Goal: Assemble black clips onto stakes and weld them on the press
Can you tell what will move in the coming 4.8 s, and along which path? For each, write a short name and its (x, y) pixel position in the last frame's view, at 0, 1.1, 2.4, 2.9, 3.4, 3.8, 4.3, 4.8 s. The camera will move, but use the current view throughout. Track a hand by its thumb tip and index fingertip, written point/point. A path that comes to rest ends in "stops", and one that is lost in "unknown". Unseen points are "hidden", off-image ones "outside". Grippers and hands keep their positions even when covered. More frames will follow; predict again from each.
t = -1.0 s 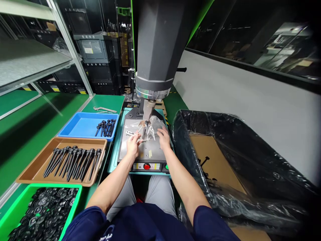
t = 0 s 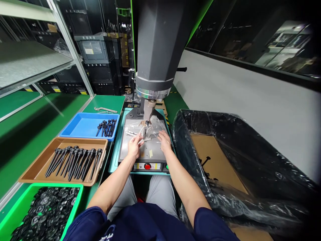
left hand: (140, 135)/(140, 136) (139, 140)/(140, 141) (125, 165)/(119, 158) (126, 162)/(121, 156) (148, 144)/(145, 140) (138, 135)/(136, 133) (140, 132)/(132, 128) (141, 128)/(133, 124)
right hand: (159, 134)/(159, 132) (170, 140)/(175, 141) (170, 168)/(175, 161) (171, 168)/(175, 161) (173, 165)/(177, 161) (153, 160)/(152, 157) (142, 140)/(144, 133) (146, 124)/(147, 120)

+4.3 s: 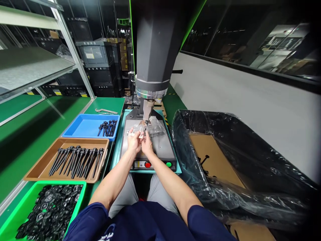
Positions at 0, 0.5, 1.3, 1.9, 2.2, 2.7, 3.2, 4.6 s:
black plastic stake: (146, 127) (147, 126) (148, 134) (155, 143) (154, 146) (148, 165) (142, 158) (59, 164)
left hand: (140, 131)/(133, 127) (142, 127)/(134, 123) (141, 131)/(130, 127) (140, 133)/(128, 131) (140, 134)/(128, 131) (138, 141)/(134, 139) (144, 162)/(143, 159) (70, 163)/(70, 160)
right hand: (142, 139)/(144, 132) (145, 124)/(147, 120) (150, 132)/(150, 129) (160, 135)/(161, 133) (158, 135)/(158, 137) (146, 156)/(146, 154) (139, 161)/(143, 154) (146, 166)/(147, 159)

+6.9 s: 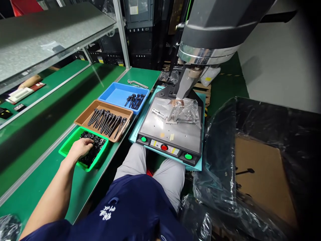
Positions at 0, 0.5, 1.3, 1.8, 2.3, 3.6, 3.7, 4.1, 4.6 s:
black plastic stake: hidden hidden (179, 172) (164, 159) (163, 160) (165, 161) (166, 159) (162, 152) (158, 145)
round black clip: hidden hidden (163, 156) (162, 155) (162, 157) (164, 159) (166, 157) (162, 151) (158, 144)
left hand: (92, 145)/(94, 143) (142, 151)/(141, 147) (164, 159)/(166, 155) (161, 158)/(167, 154) (160, 160)/(166, 159) (163, 160)/(167, 160) (165, 159)/(168, 157) (164, 152)/(165, 154) (161, 146)/(161, 145)

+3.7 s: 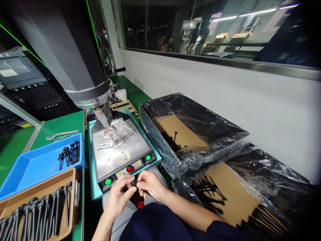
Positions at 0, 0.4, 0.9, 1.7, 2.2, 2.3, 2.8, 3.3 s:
black plastic stake: (135, 184) (129, 182) (122, 180) (120, 181) hidden hidden hidden hidden
round black clip: (133, 183) (128, 181) (121, 179) (120, 180) hidden hidden hidden hidden
left hand: (134, 186)/(135, 181) (130, 180)/(133, 180) (125, 177)/(125, 175) (125, 177)/(125, 176) (126, 180)/(127, 178) (126, 179)/(127, 178) (125, 179)/(126, 176) (126, 180)/(127, 179)
right hand: (135, 184)/(138, 182) (131, 184)/(128, 185) (124, 195)/(121, 197) (122, 202)/(121, 197) (123, 200)/(124, 195) (123, 198)/(124, 194) (123, 200)/(125, 197) (127, 197)/(127, 196)

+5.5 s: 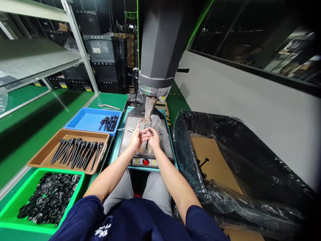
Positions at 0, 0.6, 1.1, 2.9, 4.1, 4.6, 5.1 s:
black plastic stake: (148, 139) (149, 123) (148, 123) stops
round black clip: (150, 131) (149, 119) stops
left hand: (140, 127)/(139, 124) (142, 123)/(143, 120) (141, 123)/(143, 121) (142, 126)/(142, 123) (145, 128)/(138, 124) (145, 131)/(141, 128) (123, 157)/(118, 150)
right hand: (147, 132)/(148, 128) (146, 120)/(148, 118) (147, 119)/(148, 119) unknown

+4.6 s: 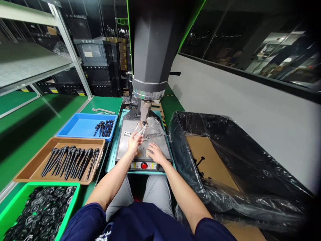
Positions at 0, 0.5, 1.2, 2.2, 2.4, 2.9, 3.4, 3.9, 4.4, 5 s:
black plastic stake: (144, 127) (144, 127) (144, 127) (144, 127) (144, 127) (144, 127) (144, 127) (143, 128) (144, 128) (149, 147)
round black clip: (144, 123) (144, 123) (144, 123) (144, 123) (144, 123) (144, 123) (144, 123) (143, 124) (144, 123) (150, 139)
left hand: (141, 134)/(138, 132) (120, 162)/(115, 156) (121, 165)/(116, 159) (137, 152)/(140, 149) (143, 147)/(147, 141) (141, 142)/(140, 133) (145, 137)/(139, 131) (131, 128)/(133, 125) (131, 126)/(133, 123) (130, 133)/(132, 130)
right hand: (148, 153)/(146, 150) (168, 165)/(174, 157) (166, 166)/(171, 160) unknown

